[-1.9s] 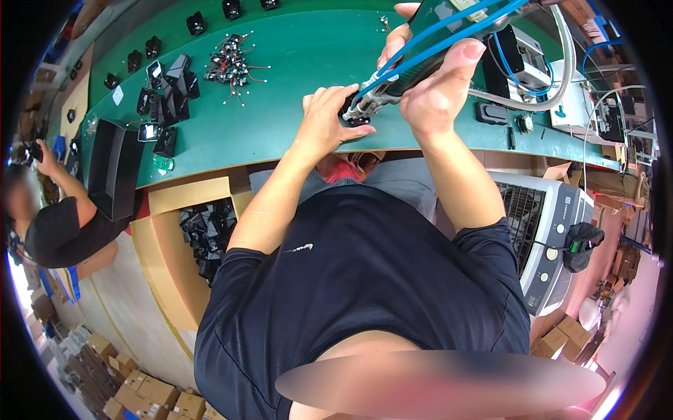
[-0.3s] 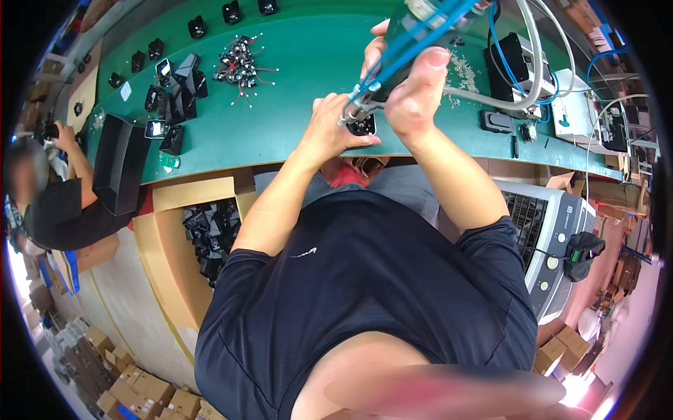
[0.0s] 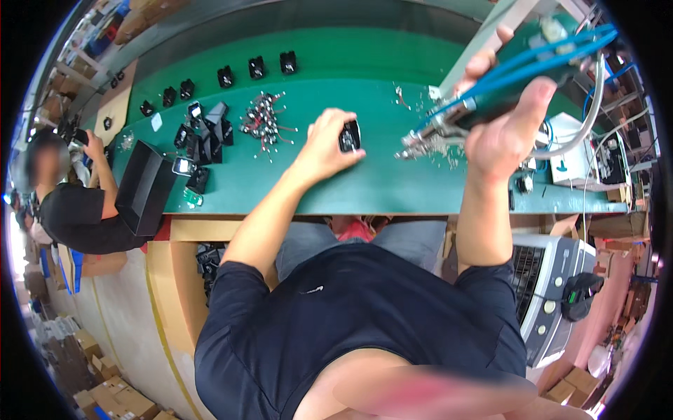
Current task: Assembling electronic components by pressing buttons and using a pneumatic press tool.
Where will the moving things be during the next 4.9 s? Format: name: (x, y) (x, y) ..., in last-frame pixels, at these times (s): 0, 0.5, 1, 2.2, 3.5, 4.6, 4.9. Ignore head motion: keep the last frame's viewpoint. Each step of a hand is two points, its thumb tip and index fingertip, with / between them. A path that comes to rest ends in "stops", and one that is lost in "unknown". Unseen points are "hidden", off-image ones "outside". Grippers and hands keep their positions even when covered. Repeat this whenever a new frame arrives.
green pneumatic screwdriver with blue hoses: (494, 97) (487, 115) (488, 71) (464, 81) stops
black plastic housing: (349, 136) (319, 57) (289, 71) stops
black plastic housing: hidden hidden hidden (255, 193) (349, 198) (363, 206) (359, 211)
small button switch with red wire: hidden hidden hidden (271, 128) (370, 176) (375, 188) (374, 195)
left hand: (360, 155)/(353, 114) (330, 81)/(325, 49) (213, 185)/(206, 175) (275, 203)/(248, 179) (358, 223)/(345, 174) (366, 230)/(371, 186) (358, 232)/(370, 190)
right hand: (551, 91)/(492, 33) (470, 121)/(483, 88) (480, 67)/(487, 46) (271, 136)/(269, 123) (370, 181)/(369, 167) (381, 196)/(382, 188) (389, 201)/(382, 194)

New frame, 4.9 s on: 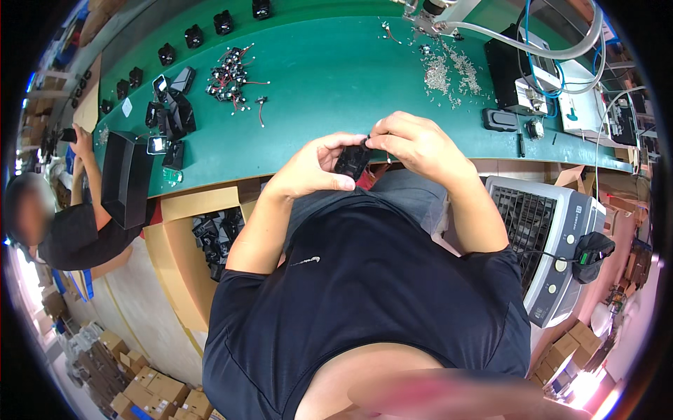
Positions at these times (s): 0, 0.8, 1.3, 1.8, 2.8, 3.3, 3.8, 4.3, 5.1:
green pneumatic screwdriver with blue hoses: (436, 8) (436, 8) (436, 8) (436, 8) (439, 57) (436, 57) (431, 47) (413, 50) (499, 17)
black plastic housing: (352, 161) (356, 113) (355, 115) (353, 113) (359, 111) (362, 108) (363, 112) (364, 114) (338, 63)
small button switch with red wire: (368, 142) (361, 115) (360, 115) (358, 114) hidden hidden hidden hidden hidden
left hand: (353, 185)/(364, 135) (364, 130)/(362, 91) (367, 130)/(362, 94) (364, 130)/(357, 91) (378, 131)/(364, 84) (377, 130)/(362, 85) (378, 132)/(364, 90) (378, 134)/(363, 91) (353, 80)/(338, 42)
right hand: (386, 147)/(378, 140) (366, 124)/(367, 119) (364, 126)/(366, 121) (363, 125)/(364, 113) (519, 55)/(403, 10) (515, 62)/(413, 11) (574, 39)/outside (489, 43)/(386, 9) outside

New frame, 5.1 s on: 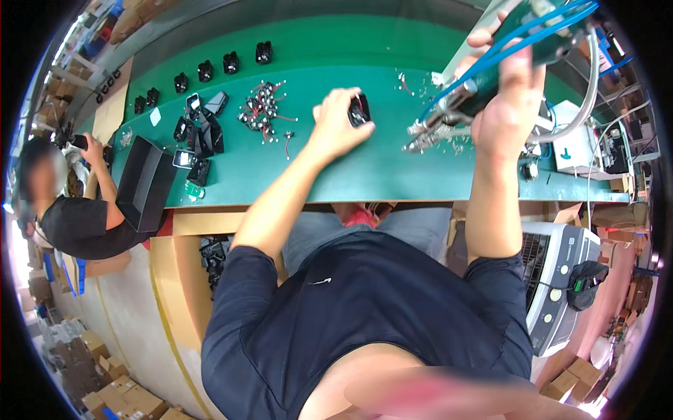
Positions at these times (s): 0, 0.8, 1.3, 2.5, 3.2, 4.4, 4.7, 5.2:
green pneumatic screwdriver with blue hoses: (494, 76) (438, 79) (438, 79) (438, 79) (438, 79) (425, 53) (410, 75) (440, 117)
black plastic housing: (359, 110) (292, 57) stops
black plastic housing: hidden hidden (206, 150) (380, 157) stops
small button switch with red wire: (289, 136) (289, 136) (327, 143) (385, 172) (384, 169) hidden hidden hidden
left hand: (369, 127)/(359, 91) (211, 134)/(206, 115) (225, 154)/(218, 122) (383, 188)/(385, 144) (384, 185)/(389, 145) (391, 178)/(383, 130) (392, 177)/(382, 130) unknown
right hand: (521, 53)/(491, 24) (328, 150)/(332, 144) (332, 147)/(329, 138) (389, 181)/(390, 176) (386, 179)/(388, 174) outside (482, 9)/(425, 11) (496, 115)/(426, 91)

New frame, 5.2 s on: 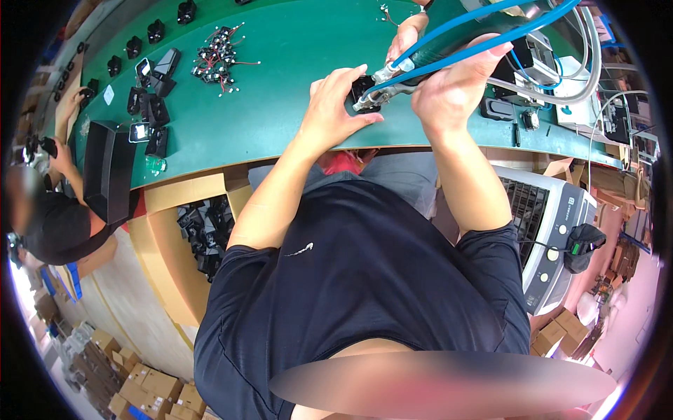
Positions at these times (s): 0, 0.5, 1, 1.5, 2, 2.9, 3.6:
green pneumatic screwdriver with blue hoses: (442, 50) (446, 50) (440, 37) (423, 36) (418, 38) outside outside
black plastic housing: (365, 94) (366, 94) (365, 94) (368, 101) (369, 102) outside outside
right hand: (517, 57)/(423, 19) (516, 50)/outside (513, 43)/outside (492, 27)/outside (490, 30)/outside (492, 5)/outside (432, 89)/(407, 110)

